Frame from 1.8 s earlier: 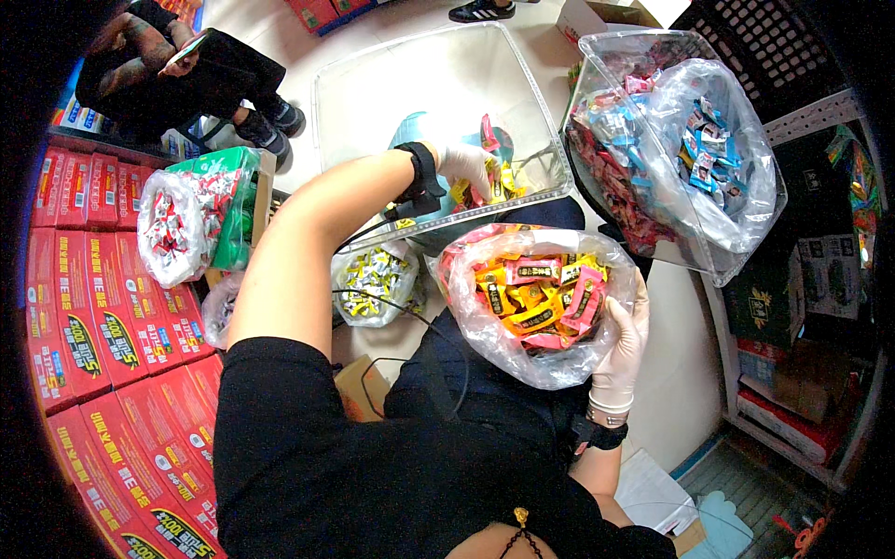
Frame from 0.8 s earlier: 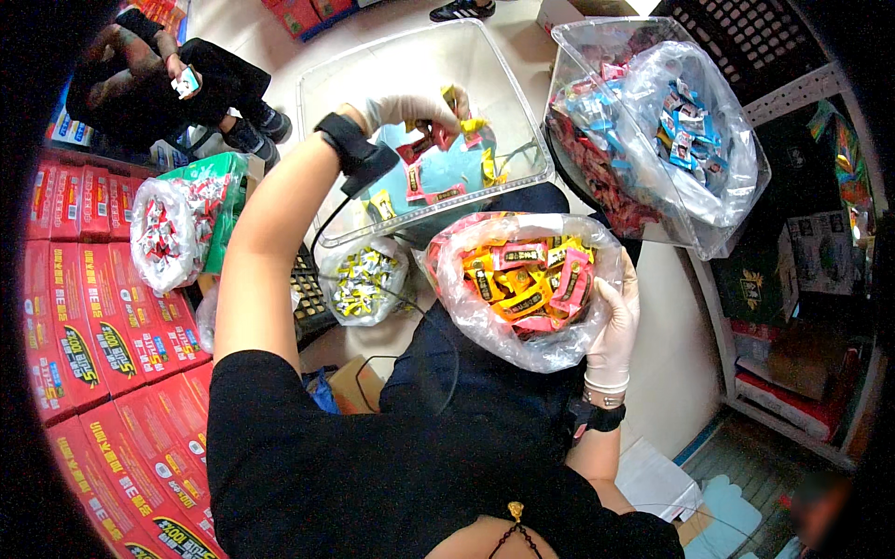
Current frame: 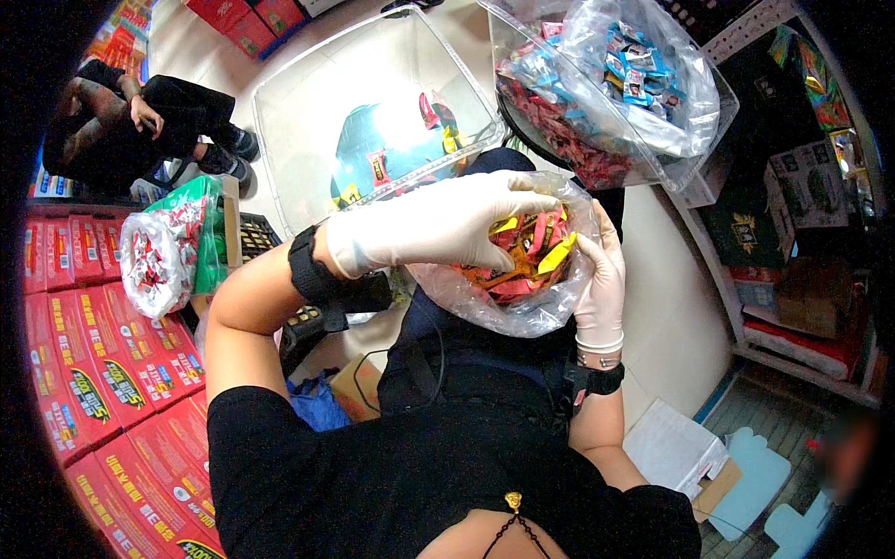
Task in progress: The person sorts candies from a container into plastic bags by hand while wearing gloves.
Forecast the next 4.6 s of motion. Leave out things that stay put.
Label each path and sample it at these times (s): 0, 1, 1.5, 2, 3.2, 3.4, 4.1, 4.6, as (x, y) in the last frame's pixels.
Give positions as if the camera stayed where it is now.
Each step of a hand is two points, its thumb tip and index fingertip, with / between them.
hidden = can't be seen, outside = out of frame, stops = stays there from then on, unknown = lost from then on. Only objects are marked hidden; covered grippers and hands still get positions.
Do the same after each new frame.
handful of yellow and pink wrapped candies: hidden hidden hidden hidden (438, 174) (442, 173) (441, 153) (534, 185)
left hand: (508, 262)/(560, 204) (527, 286)/(558, 262) (490, 270)/(523, 221) (417, 104)/(419, 71) (477, 165)/(470, 173) (476, 165)/(471, 173) (453, 157)/(459, 157) (514, 192)/(544, 172)

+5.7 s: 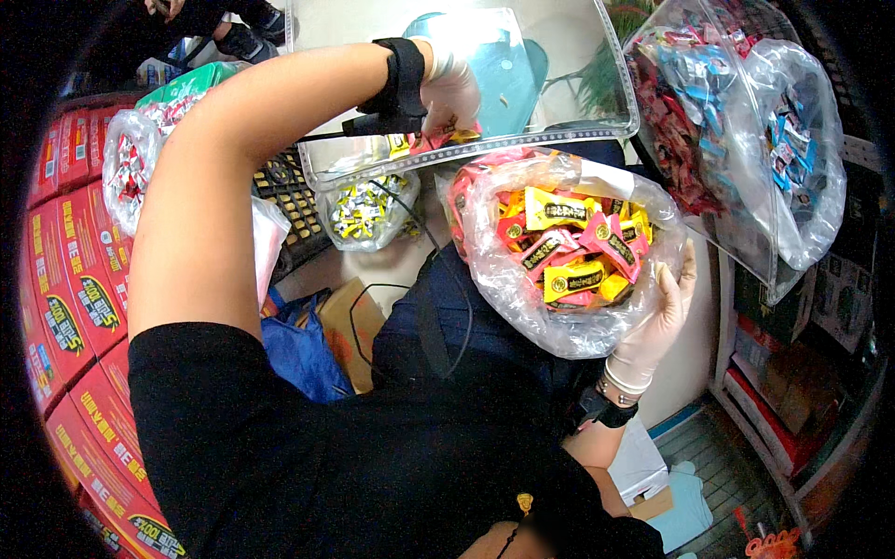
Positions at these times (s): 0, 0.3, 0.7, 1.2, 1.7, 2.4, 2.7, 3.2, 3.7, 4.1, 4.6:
plastic bag of yellow and pink candies: (571, 252) (570, 249) (571, 249) (573, 250) (566, 253) (565, 251) (564, 251) (559, 250) (572, 261) (572, 243) (585, 269)
handful of yellow and pink wrapped candies: (447, 136) (485, 124) (492, 109) (405, 120) (403, 123) (399, 150) (413, 135) (435, 111) (639, 262) hidden hidden
left hand: (468, 138)/(452, 139) (470, 140)/(509, 132) (486, 110)/(493, 109) (394, 139)/(416, 107) (400, 150)/(414, 121) (391, 153)/(402, 124) (384, 156)/(402, 131) (408, 106)/(415, 102) (607, 260)/(637, 237) (587, 310)/(643, 282) (597, 311)/(636, 267)

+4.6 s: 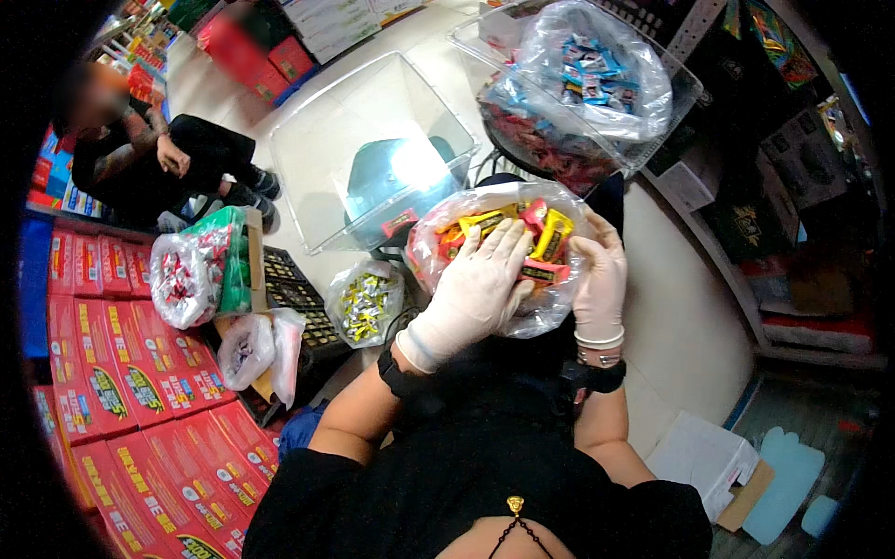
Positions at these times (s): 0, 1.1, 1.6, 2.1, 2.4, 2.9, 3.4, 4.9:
pink wrapped candy: (400, 222) (389, 211) (395, 189) (503, 242) hidden hidden hidden hidden
left hand: (524, 277)/(528, 227) (403, 226)/(410, 224) (399, 196)/(400, 195) (469, 223)/(477, 169) (445, 232)/(429, 221) (451, 231)/(445, 231) (428, 216)/(425, 216) (438, 244)/(419, 219)
right hand: (578, 241)/(587, 210) (600, 253)/(607, 228) unknown

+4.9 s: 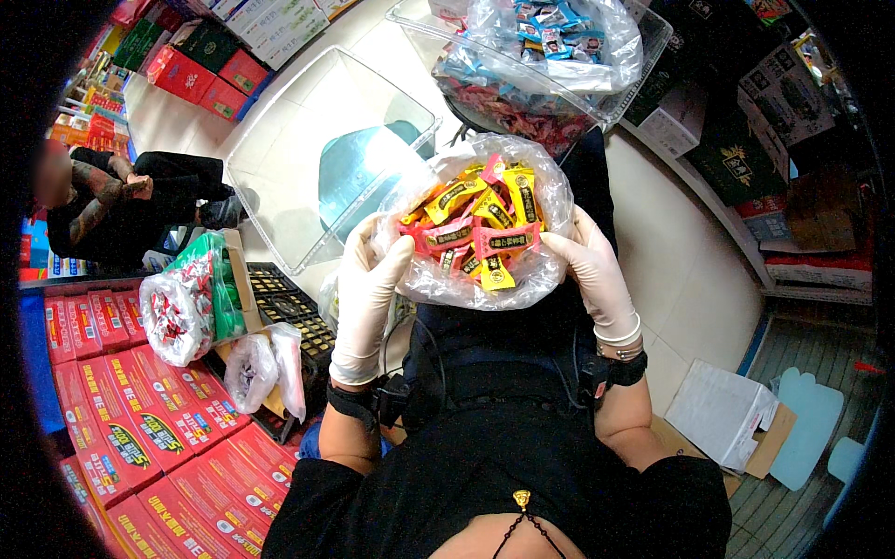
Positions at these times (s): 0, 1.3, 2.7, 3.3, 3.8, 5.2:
plastic bag of yellow and pink candies: (478, 224) (515, 247) (227, 449) (270, 487) (268, 458) (278, 447)
left hand: (407, 238)/(386, 214) (395, 223)/(387, 230) (208, 423)/(216, 430) (262, 458)/(272, 466) (268, 430)/(273, 434) (293, 456)/(301, 463)
right hand: (548, 232)/(548, 200) (515, 236)/(515, 206) (267, 361)/(245, 309) (325, 394)/(317, 378) (321, 404)/(320, 377) (369, 305)/(369, 314)

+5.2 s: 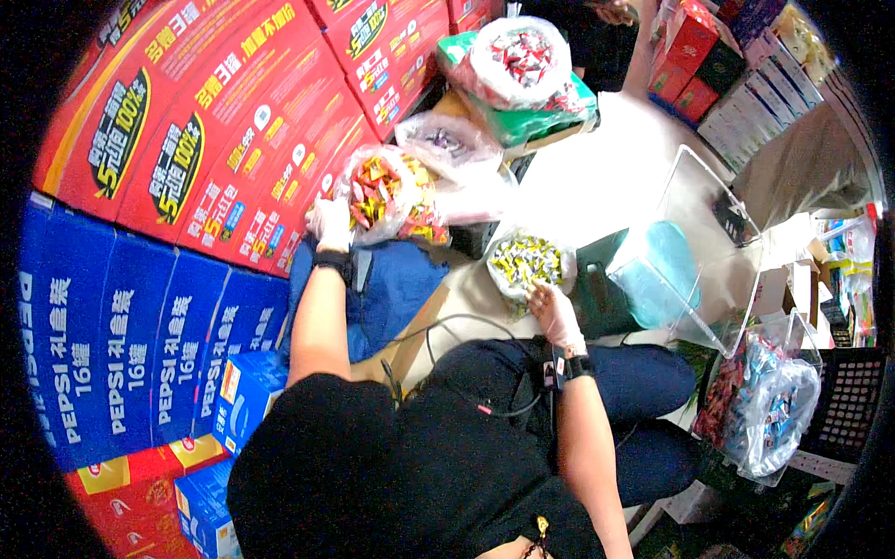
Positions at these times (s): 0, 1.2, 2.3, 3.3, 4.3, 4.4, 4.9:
plastic bag of yellow and pink candies: (383, 193) (415, 176) (415, 176) (396, 178) (396, 177) (400, 176) (394, 187)
small plastic bag of purple and white candies: (445, 143) (463, 143) (453, 37) stops
left hand: (346, 197)/(334, 204) (442, 135)/(438, 127) (436, 6)/(423, 1) (399, 177)/(354, 161) (397, 187)/(348, 166) (392, 181)/(343, 167) (365, 213)/(368, 206)
right hand: (549, 285)/(534, 282) (551, 291)/(538, 289) (555, 293)/(541, 292) (552, 284)/(537, 280) (545, 278)/(531, 274) (542, 276)/(529, 273) (407, 203)/(416, 170)

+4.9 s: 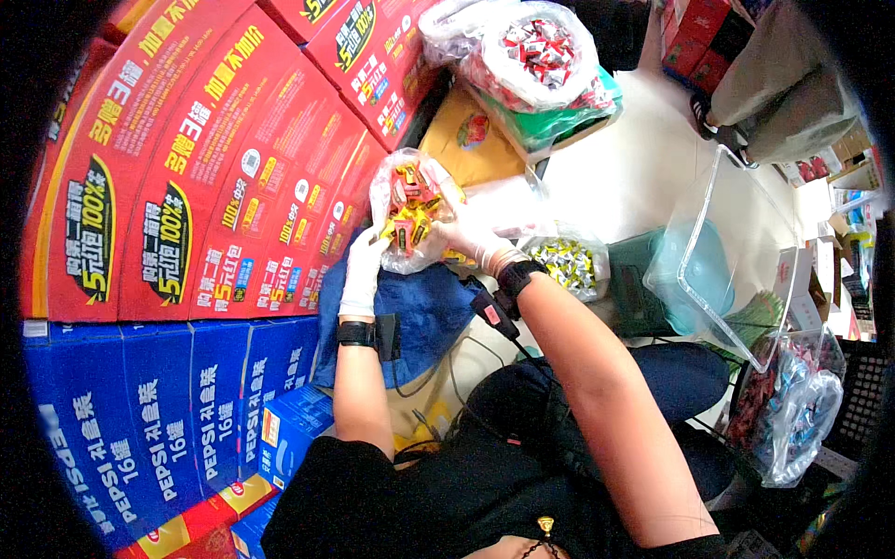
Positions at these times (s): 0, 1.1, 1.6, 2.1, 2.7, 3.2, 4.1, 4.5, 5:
plastic bag of yellow and pink candies: (415, 210) (451, 130) (451, 130) (451, 130) (451, 130) (451, 130) hidden hidden hidden
pack of zip bags with red print: (501, 210) (509, 206) (498, 162) (735, 363) (746, 382) (776, 424) (752, 532) stops
left hand: (385, 234)/(387, 225) (496, 249)/(482, 193) (465, 153)/(459, 140) (697, 304)/(700, 291) (719, 306)/(725, 269) (803, 312)/(802, 274) (778, 435)/(805, 430) (811, 402)/(817, 403) (791, 393)/(799, 385)
right hand: (431, 224)/(436, 184) (588, 278)/(576, 268) (642, 320)/(626, 306) (719, 437)/(722, 357) (736, 438)/(750, 399) (764, 466)/(780, 428) (774, 522)/(788, 513) stops

